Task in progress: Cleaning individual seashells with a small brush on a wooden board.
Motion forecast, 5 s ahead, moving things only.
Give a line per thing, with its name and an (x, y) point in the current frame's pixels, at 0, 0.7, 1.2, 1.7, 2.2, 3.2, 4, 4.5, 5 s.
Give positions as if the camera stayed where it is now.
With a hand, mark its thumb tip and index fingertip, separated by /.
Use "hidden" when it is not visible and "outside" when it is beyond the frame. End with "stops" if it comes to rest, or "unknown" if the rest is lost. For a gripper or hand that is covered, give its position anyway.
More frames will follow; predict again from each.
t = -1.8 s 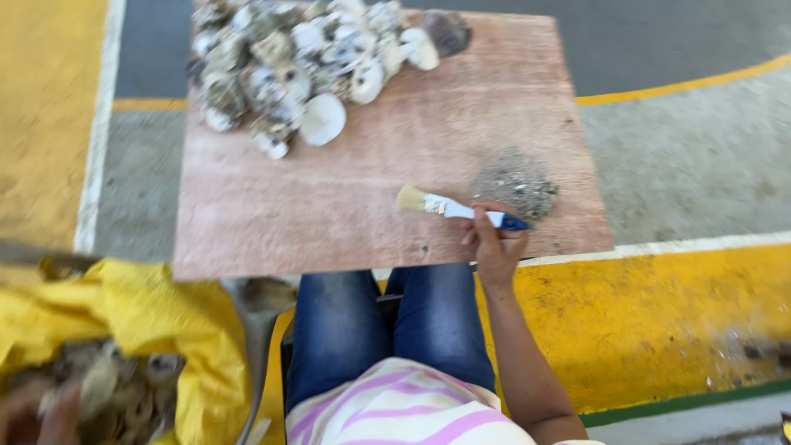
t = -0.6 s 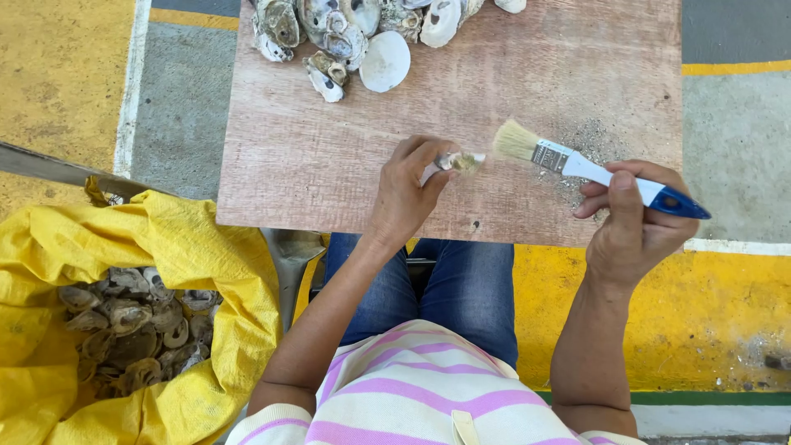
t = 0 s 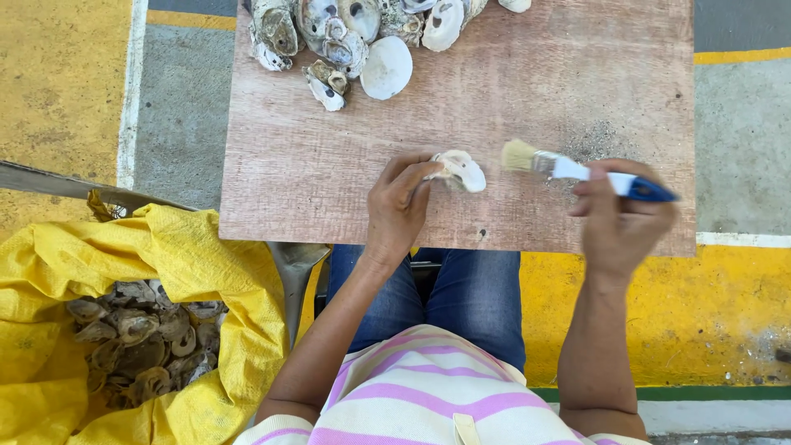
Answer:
small paintbrush with blue and white handle: (586, 174) (531, 185) (539, 185) (573, 192) (571, 201) (530, 193) (526, 186) (527, 194) (517, 195)
long white oyster shell with dark spot: (455, 171) (456, 177) (455, 176) (457, 181) (458, 179) (460, 185) stops
left hand: (434, 182)/(440, 161) (426, 185)/(426, 155) (427, 191)/(433, 160) (440, 193)/(433, 175) (438, 193)/(432, 177) stops
right hand: (592, 170)/(588, 170) (544, 183)/(541, 180) (549, 189)/(547, 179) (576, 199)/(577, 189) (576, 222)/(574, 206) (535, 199)/(534, 188) (523, 195)/(523, 186) (522, 210)/(520, 204) (515, 205)/(519, 200)

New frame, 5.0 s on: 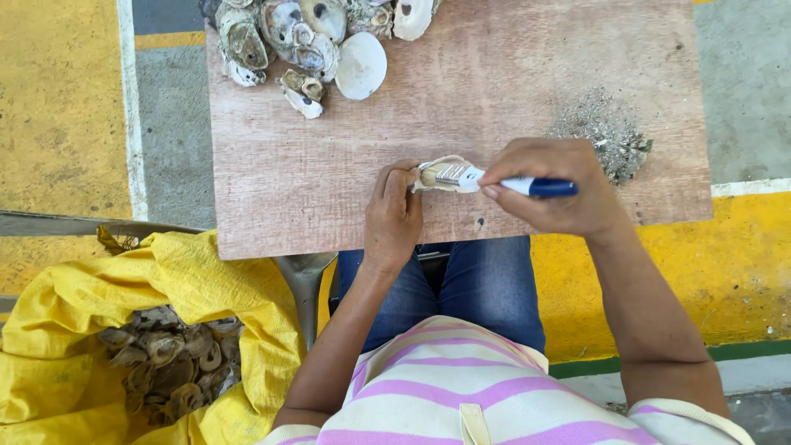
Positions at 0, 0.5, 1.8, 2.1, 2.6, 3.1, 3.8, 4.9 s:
small paintbrush with blue and white handle: (494, 183) (521, 174) (563, 184) (534, 187) (555, 176) (514, 178) (541, 171) (592, 161)
long white oyster shell with dark spot: (445, 176) (450, 177) (462, 171) (452, 169) (450, 176) (451, 173) (455, 172) (466, 167)
left hand: (415, 187)/(416, 175) (420, 186)/(420, 174) (439, 186)/(442, 174) (419, 183)/(420, 170) (421, 189)/(424, 175) (421, 190)/(423, 174) (425, 186)/(426, 172) (459, 190)/(450, 174)
right hand: (495, 193)/(497, 188) (513, 185)/(511, 181) (559, 200)/(550, 192) (533, 207)/(528, 194) (546, 186)/(541, 177) (508, 185)/(507, 177) (539, 183)/(532, 170) (596, 147)/(594, 142)

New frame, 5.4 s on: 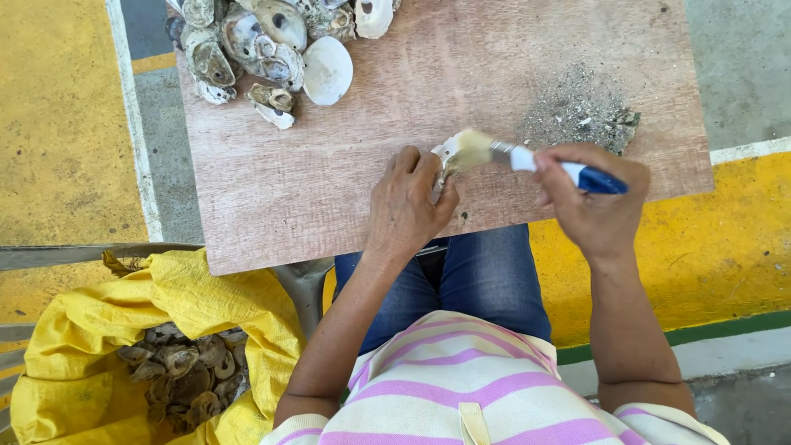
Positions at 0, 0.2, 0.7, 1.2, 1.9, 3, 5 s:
small paintbrush with blue and white handle: (539, 163) (531, 176) (576, 154) (533, 188) (492, 144) (600, 169) (586, 175)
long white oyster shell with dark spot: (450, 157) (448, 155) (414, 161) (408, 194) (407, 191) outside outside
left hand: (447, 180)/(435, 173) (448, 179)/(435, 172) (416, 169)/(396, 151) (421, 203)/(420, 179) (414, 203)/(406, 183) outside unknown
right hand: (538, 169)/(536, 164) (547, 173)/(544, 167) (600, 148)/(589, 153) (567, 176)/(559, 174) (521, 129)/(518, 131) (616, 167)/(614, 162) (596, 177)/(598, 170)

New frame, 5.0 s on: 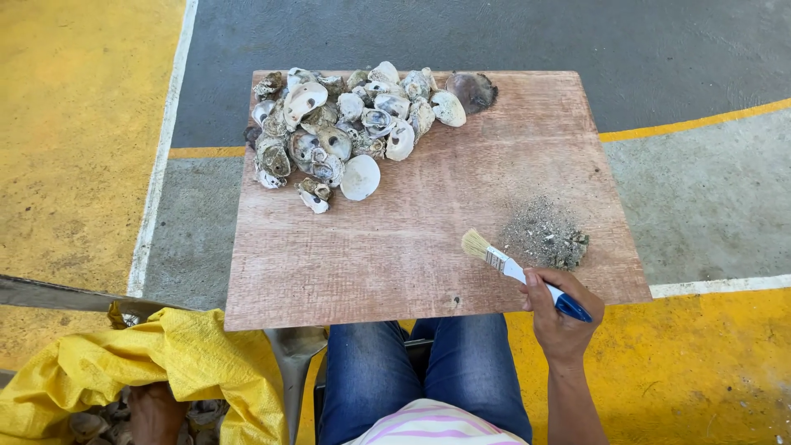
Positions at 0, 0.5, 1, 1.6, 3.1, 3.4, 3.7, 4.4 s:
small paintbrush with blue and white handle: (524, 274) (526, 279) (530, 274) (530, 271) (498, 255) (495, 255) (489, 256) (496, 254)
small curved oyster shell, gray outside and white inside: hidden hidden (178, 329) (431, 246) stops
right hand: (531, 276)/(532, 272) (533, 280)/(532, 274) (536, 272)/(536, 268) (538, 270)/(538, 265) (498, 249)/(496, 248) stops

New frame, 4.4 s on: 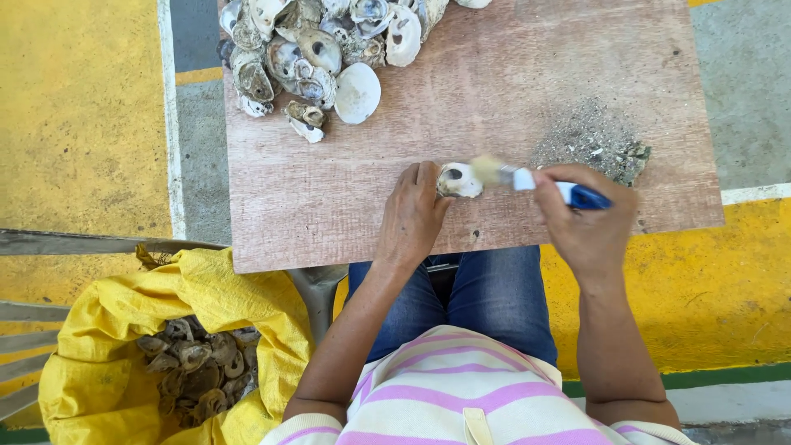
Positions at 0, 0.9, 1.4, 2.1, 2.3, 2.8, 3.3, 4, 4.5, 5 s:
small paintbrush with blue and white handle: (540, 184) (547, 191) (554, 170) (556, 189) (529, 192) (557, 167) (534, 187) (434, 228) (470, 250) (528, 197)
small curved oyster shell, gray outside and white inside: (459, 180) (450, 185) (461, 175) (460, 174) (459, 173) (461, 170) (457, 174) (425, 127) (420, 139) (462, 184)
left hand: (450, 200)/(437, 174) (452, 187)/(452, 179) (448, 187)/(444, 180) (446, 184)/(430, 186) (447, 178)/(431, 183) (450, 183)/(438, 177) (445, 179)/(427, 185) (418, 137)/(397, 152) (412, 156)/(405, 156) (447, 187)/(441, 182)
right hand: (538, 178)/(535, 175) (564, 187)/(560, 182) (554, 169)/(553, 164) (554, 187)/(551, 186) (545, 192)/(544, 189) (552, 163)/(550, 162) (544, 186)/(541, 181) (444, 233)/(444, 226) (492, 251)/(494, 243) (539, 201)/(537, 194)

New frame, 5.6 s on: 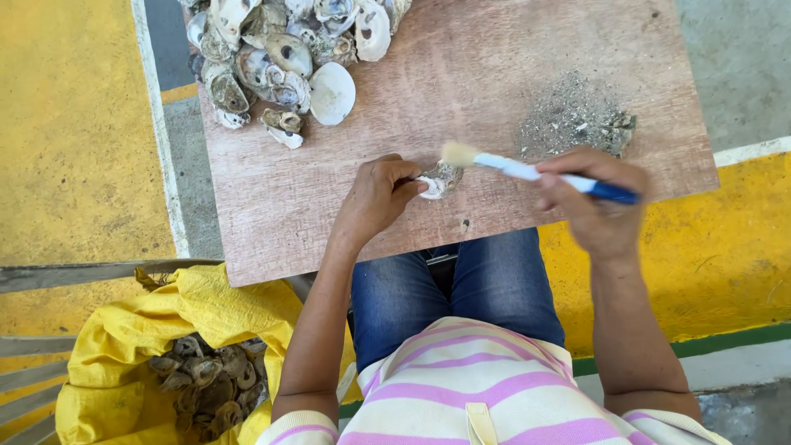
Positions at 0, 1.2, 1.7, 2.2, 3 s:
small paintbrush with blue and white handle: (539, 174) (548, 223) (548, 202) (516, 201) (544, 202)
small curved oyster shell, gray outside and white inside: (440, 179) (433, 174) (436, 178) (432, 180) (309, 94)
left hand: (424, 185)/(417, 179) (415, 178)/(419, 186) (418, 179)/(416, 186) (420, 178)/(419, 189) (234, 188)/(214, 180)
right hand: (546, 176)/(544, 169) (557, 227)/(556, 219) (551, 200)/(551, 196) (522, 202)/(523, 200) (553, 204)/(554, 198)

